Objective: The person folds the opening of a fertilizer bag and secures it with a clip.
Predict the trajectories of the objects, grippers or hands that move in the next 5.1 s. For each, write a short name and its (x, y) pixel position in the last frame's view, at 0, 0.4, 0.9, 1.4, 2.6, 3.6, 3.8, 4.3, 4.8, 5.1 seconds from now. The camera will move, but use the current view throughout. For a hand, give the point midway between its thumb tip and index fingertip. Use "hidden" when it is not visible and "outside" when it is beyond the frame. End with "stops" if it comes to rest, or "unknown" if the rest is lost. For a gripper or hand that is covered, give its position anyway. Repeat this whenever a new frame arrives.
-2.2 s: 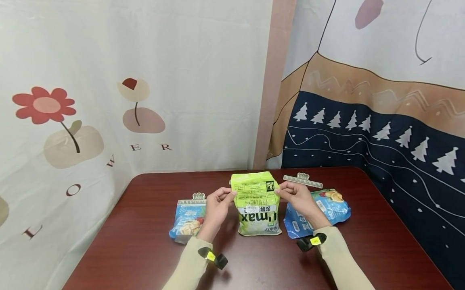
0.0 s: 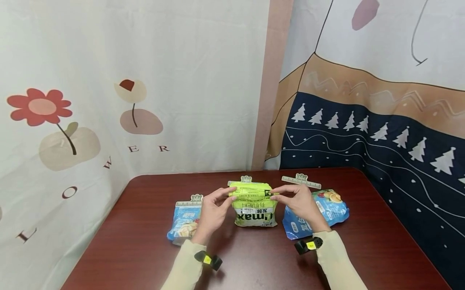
left hand: (230, 193) (230, 196) (230, 197) (240, 200) (241, 205) (236, 204) (237, 203) (233, 201) (231, 200) (229, 200)
right hand: (265, 195) (265, 197) (264, 198) (254, 201) (251, 205) (256, 202) (256, 201) (262, 200) (263, 200) (268, 200)

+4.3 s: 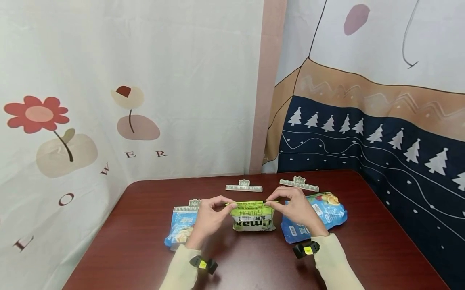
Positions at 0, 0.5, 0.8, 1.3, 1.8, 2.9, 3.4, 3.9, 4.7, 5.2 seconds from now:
left hand: (230, 205) (229, 204) (227, 204) (227, 205) (227, 196) (238, 183) (243, 184) (239, 185) stops

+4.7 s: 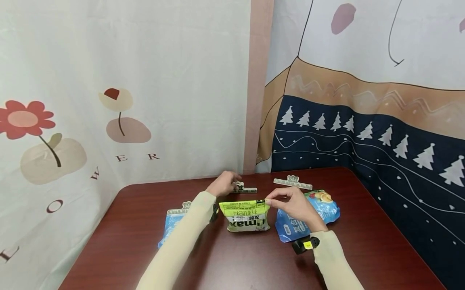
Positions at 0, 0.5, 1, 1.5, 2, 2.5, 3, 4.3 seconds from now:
wide metal clip with crown-shaped handle: (240, 188) (240, 188) (236, 186) (229, 181) (226, 178) (225, 184) (226, 192) (239, 200)
left hand: (232, 183) (231, 186) (225, 183) (219, 178) (212, 176) (207, 184) (210, 190) (220, 197)

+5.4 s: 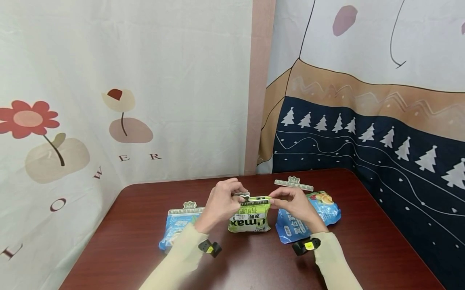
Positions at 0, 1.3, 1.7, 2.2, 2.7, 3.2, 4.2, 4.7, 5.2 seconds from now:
lime green fertilizer bag: (249, 217) (247, 216) (247, 217) (246, 220) (240, 226) (236, 227) stops
wide metal clip with crown-shaped handle: (249, 201) (246, 198) (245, 200) (244, 201) (240, 201) (237, 201) (236, 207) stops
left hand: (234, 198) (241, 199) (228, 201) (220, 204) (216, 205) (214, 205) (214, 213) (215, 206) (235, 205)
right hand: (263, 200) (261, 201) (262, 202) (260, 203) (254, 203) (251, 202) (249, 208) (252, 202) (269, 196)

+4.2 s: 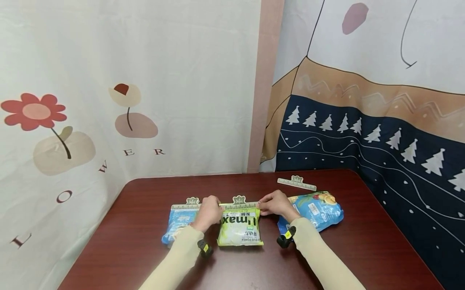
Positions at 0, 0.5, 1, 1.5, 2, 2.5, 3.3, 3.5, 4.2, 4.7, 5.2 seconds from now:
blue fertilizer bag: (315, 212) (315, 212) (315, 212) (315, 212) (310, 219) (311, 221) (314, 222) (316, 221) (318, 216) (317, 213) (310, 214)
left hand: (216, 209) (218, 203) (237, 202) (267, 220) (280, 228) (280, 224) (281, 230) (279, 227) (269, 203) (271, 187) (278, 181)
right hand: (252, 206) (255, 200) (272, 195) (280, 199) (282, 201) (281, 201) (282, 198) (283, 195) (289, 181) (300, 180) (308, 187)

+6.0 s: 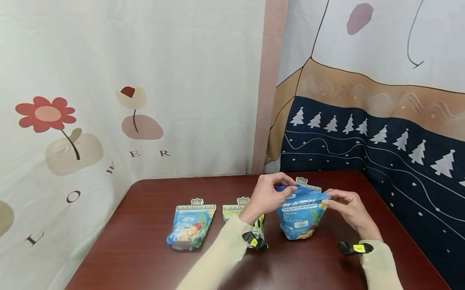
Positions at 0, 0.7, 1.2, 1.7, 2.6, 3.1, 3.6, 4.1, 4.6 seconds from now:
left hand: (290, 187) (278, 203) (275, 196) (276, 196) (276, 202) (282, 202) (295, 203) (296, 203) (292, 203)
right hand: (317, 201) (317, 201) (317, 198) (315, 198) (313, 202) (310, 201) (298, 203) (298, 204) (302, 203)

